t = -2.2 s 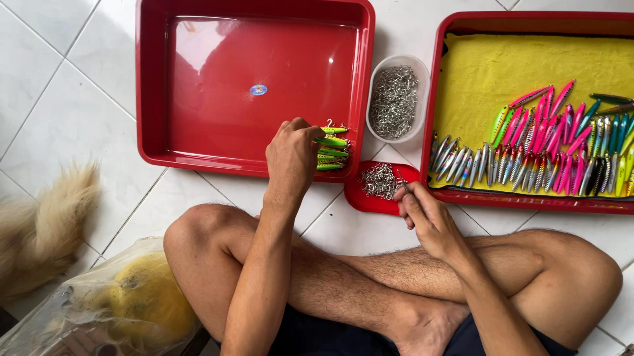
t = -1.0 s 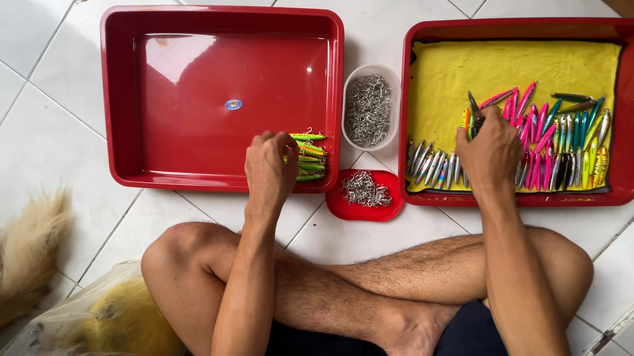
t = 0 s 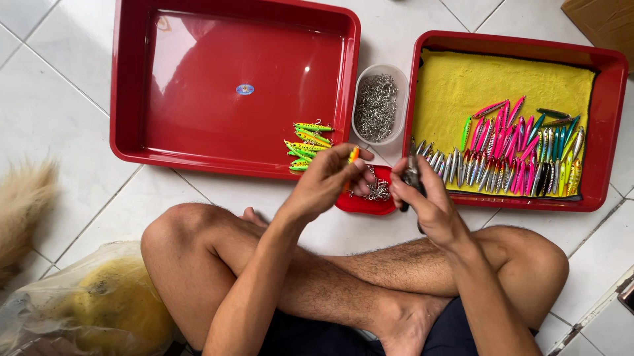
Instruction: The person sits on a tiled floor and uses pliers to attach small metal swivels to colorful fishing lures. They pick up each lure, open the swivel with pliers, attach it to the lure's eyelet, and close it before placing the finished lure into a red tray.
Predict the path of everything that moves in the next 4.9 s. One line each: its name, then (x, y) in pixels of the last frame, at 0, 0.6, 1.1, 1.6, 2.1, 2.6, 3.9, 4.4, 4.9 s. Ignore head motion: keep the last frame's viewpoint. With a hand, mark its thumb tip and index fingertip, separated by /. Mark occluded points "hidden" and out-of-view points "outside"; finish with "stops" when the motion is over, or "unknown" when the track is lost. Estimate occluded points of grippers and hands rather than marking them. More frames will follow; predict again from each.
black-handled pliers: (411, 180) (361, 217) (373, 221) (403, 219) (406, 217) (415, 196) (441, 212) (433, 217) (397, 211)
green, yellow and orange spotted lure: (354, 155) (321, 139) (344, 156) (366, 176) (366, 171) (363, 176) (364, 176) (361, 180) (346, 167)
small metal hook with ring: hidden hidden (354, 198) (376, 194) (377, 191) (395, 196) (401, 199) (399, 198) (388, 184)
left hand: (363, 161)/(373, 157) (334, 135)/(341, 127) (354, 166)/(356, 160) (368, 194)/(376, 182) (375, 183)/(386, 167) (395, 195)/(401, 173) (396, 191)/(399, 159) (398, 200)/(395, 164) (386, 182)/(378, 143)
right hand: (393, 189)/(392, 176) (355, 231)/(364, 214) (368, 236)/(367, 224) (418, 225)/(383, 223) (428, 226)/(383, 217) (399, 203)/(403, 192) (408, 197)/(422, 201) (409, 195)/(411, 201) (403, 209)/(378, 214)

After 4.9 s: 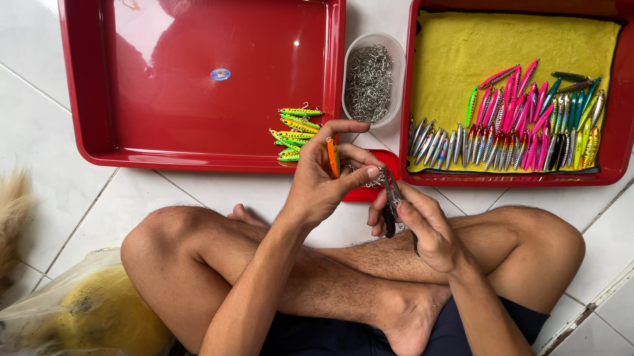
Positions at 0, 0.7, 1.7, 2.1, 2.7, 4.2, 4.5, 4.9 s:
black-handled pliers: (393, 203) (395, 202) (393, 201) (391, 202) (386, 206) (418, 175) (419, 172) (420, 158)
green, yellow and orange spotted lure: (333, 158) (337, 159) (339, 158) (340, 158) (339, 157) (385, 172) (392, 144) (388, 169)
left hand: (379, 173)/(368, 127) (380, 171)/(371, 131) (384, 175)/(375, 132) (386, 179)/(378, 133) (387, 181)/(375, 131) (393, 172)/(404, 159) (376, 151)/(392, 147) (384, 177)/(388, 150)
right hand: (399, 202)/(373, 207) (397, 198)/(375, 209) (388, 201)/(374, 200) (395, 201)/(371, 207) (395, 202)/(364, 213) (426, 161)/(401, 171) (429, 160)/(403, 169) (426, 153)/(403, 163)

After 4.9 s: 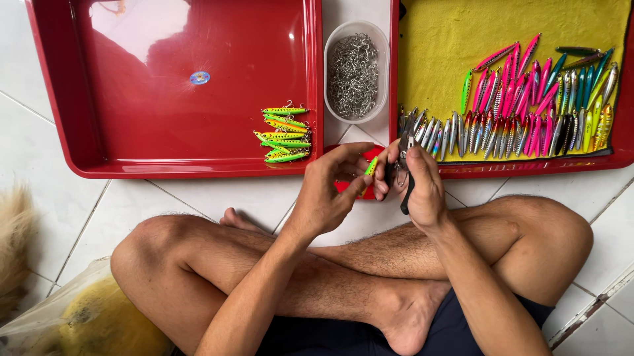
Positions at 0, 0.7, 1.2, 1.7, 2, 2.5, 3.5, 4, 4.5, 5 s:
black-handled pliers: (405, 153) (370, 167) (373, 172) (373, 171) (371, 172) (370, 167) (373, 166) (372, 167) (371, 167) (380, 186)
green, yellow and orange spotted lure: (371, 167) (338, 153) (340, 153) (341, 152) (339, 154) (342, 153) (345, 154) (342, 159) (341, 158) (308, 140)
small metal hook with ring: hidden (360, 139) (361, 139) (361, 141) (360, 141) (359, 141) (362, 146) (361, 147) (344, 138) (323, 128)
left hand: (368, 176)/(371, 147) (352, 144)/(356, 132) (352, 145)/(356, 139) (351, 145)/(356, 138) (350, 145)/(356, 138) (351, 146)/(354, 134) (349, 152)/(358, 140) (351, 154)/(358, 148) (350, 153)/(355, 148) (313, 134)/(320, 122)
right hand: (411, 148)/(389, 159) (372, 166)/(359, 183) (373, 165)/(360, 183) (373, 166)/(361, 183) (373, 166)/(360, 184) (374, 169)/(364, 188) (376, 175)/(371, 175) (375, 174)/(371, 174) (375, 170)/(365, 184) (376, 195)/(373, 183)

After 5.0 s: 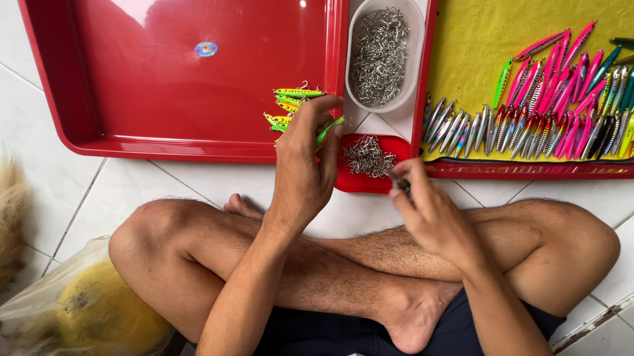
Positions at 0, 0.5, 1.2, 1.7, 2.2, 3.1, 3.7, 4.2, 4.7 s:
black-handled pliers: (399, 182) (377, 189) (369, 185) (366, 184) (374, 190) (389, 201) (403, 209) (421, 214) (419, 213)
green, yellow and orange spotted lure: (330, 130) (323, 130) (312, 129) (315, 130) (318, 130) (323, 135) (355, 152) (362, 177) (361, 165)
small metal hook with ring: (348, 118) (339, 116) (328, 117) hidden hidden hidden hidden hidden hidden
small metal hook with ring: hidden hidden hidden hidden hidden hidden (379, 178) (395, 189) (398, 184)
left hand: (336, 123)/(345, 110) (328, 120)/(334, 103) (320, 120)/(319, 92) (322, 122)/(324, 95) (326, 123)/(328, 96) (330, 127)/(333, 101) (357, 167)/(364, 127) (377, 189)/(394, 150) (376, 178)/(390, 134)
right hand: (394, 191)/(391, 178) (365, 193)/(371, 176) (358, 185)/(369, 176) (360, 188)/(369, 176) (356, 186)/(368, 174) (386, 208)/(401, 209) (394, 215)/(415, 222) (414, 224)/(437, 235) (415, 220)/(435, 231)

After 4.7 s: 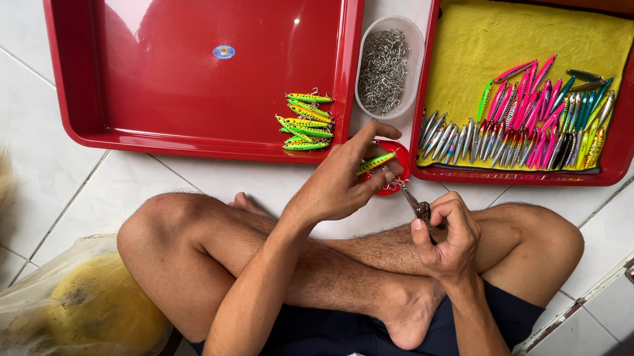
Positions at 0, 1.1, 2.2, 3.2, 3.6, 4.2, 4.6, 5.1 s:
black-handled pliers: (421, 211) (419, 213) (427, 184) (431, 178) (461, 196) (461, 199) (404, 195) (409, 198)
green, yellow and orange spotted lure: (375, 162) (378, 166) (369, 158) (395, 171) (367, 164) (384, 173) (356, 153) (356, 153)
small metal hook with ring: (401, 184) (401, 187) (400, 180) (413, 176) (412, 184) (419, 186) (404, 162) (408, 162)
left hand: (388, 174)/(403, 134) (403, 185)/(409, 145) (397, 174)/(401, 128) (406, 174)/(426, 149) (397, 173)/(412, 118) (420, 186)/(425, 137) (402, 164)/(388, 118) (405, 168)/(390, 122)
right hand: (418, 216)/(435, 227) (415, 221)/(434, 230) (405, 184)/(411, 169) (408, 179)/(414, 173) (418, 187)/(445, 192) (422, 196)/(439, 191) (405, 213)/(387, 208) (415, 205)/(395, 216)

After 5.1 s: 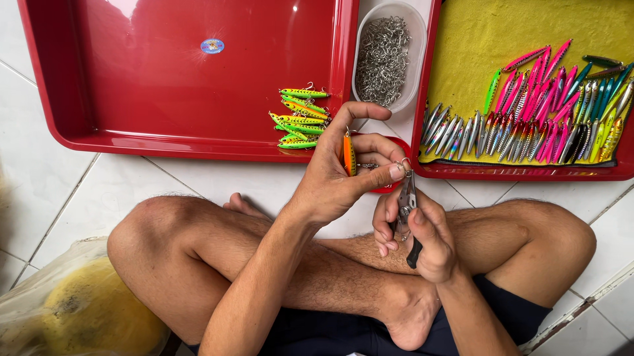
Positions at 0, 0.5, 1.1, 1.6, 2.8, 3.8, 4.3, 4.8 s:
black-handled pliers: (407, 203) (407, 202) (404, 196) (402, 196) (401, 194) (412, 183) (410, 186) (399, 194)
green, yellow and orange spotted lure: (350, 155) (352, 156) (351, 153) (351, 152) (352, 151) (346, 131) (385, 138) (390, 143)
small metal hook with ring: (348, 131) (352, 129) (350, 127) (351, 127) (352, 127) (384, 119) (398, 116) (398, 121)
small metal hook with ring: (405, 164) (406, 164) (404, 159) (403, 157) (403, 156) (416, 141) hidden hidden
left hand: (402, 172)/(386, 121) (402, 170)/(389, 126) (400, 161)/(386, 125) (399, 161)/(386, 125) (399, 157)/(384, 124) (386, 145)/(361, 118) (386, 155)/(393, 144) (398, 165)/(396, 155)
right hand: (413, 211)/(392, 221) (410, 211)/(390, 218) (405, 208)/(384, 212) (405, 206)/(384, 211) (405, 205)/(385, 208) (417, 179)/(400, 194) (417, 178)/(392, 192) (401, 185)/(381, 201)

